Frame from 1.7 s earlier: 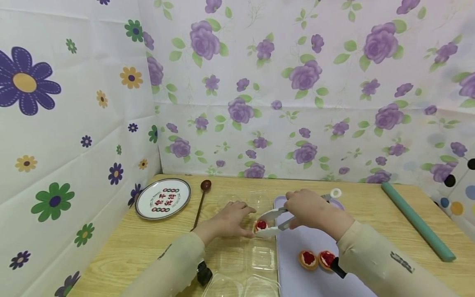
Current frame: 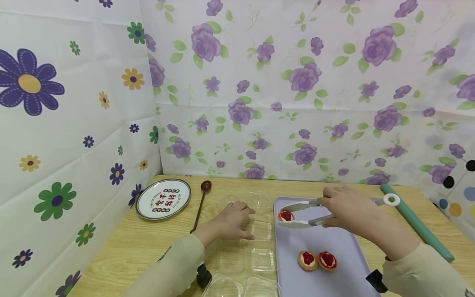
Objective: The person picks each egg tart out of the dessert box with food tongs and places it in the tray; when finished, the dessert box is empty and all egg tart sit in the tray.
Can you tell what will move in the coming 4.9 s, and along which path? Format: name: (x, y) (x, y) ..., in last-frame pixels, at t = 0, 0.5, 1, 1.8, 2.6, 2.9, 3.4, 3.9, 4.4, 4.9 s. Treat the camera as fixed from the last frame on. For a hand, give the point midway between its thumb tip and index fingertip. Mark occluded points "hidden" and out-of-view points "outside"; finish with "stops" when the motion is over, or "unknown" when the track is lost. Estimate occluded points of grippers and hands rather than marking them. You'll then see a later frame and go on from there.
metal food tongs with white tips: (328, 210) (343, 222) (353, 230) (356, 234) (359, 231) (351, 225) (326, 211) (290, 207) (266, 203) (257, 202)
egg tart with red topping: (286, 216) (300, 225) (309, 232) (311, 237) stops
left hand: (252, 222) (252, 223) (251, 222) (251, 221) (230, 218) (223, 218) (219, 221) stops
right hand: (315, 214) (330, 226) (339, 234) (342, 237) (344, 233) (336, 226) (311, 212) (280, 206) (259, 205) (252, 206)

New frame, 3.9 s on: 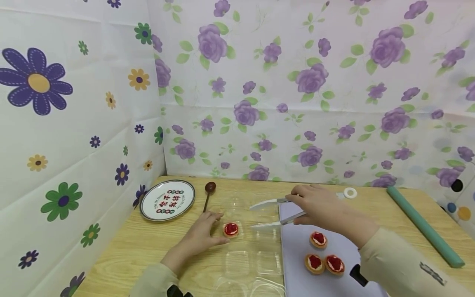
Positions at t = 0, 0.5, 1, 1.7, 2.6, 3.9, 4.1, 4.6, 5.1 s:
metal food tongs with white tips: (297, 210) (272, 206) (263, 204) (261, 206) (267, 205) (322, 204) (330, 206) (344, 220) (346, 228)
egg tart with red topping: (232, 229) (232, 229) (232, 229) (230, 227) (232, 220) (271, 208) (277, 211) (290, 225) (293, 234)
right hand: (286, 208) (265, 207) (258, 208) (256, 211) (262, 207) (309, 205) (316, 209) (327, 222) (329, 230)

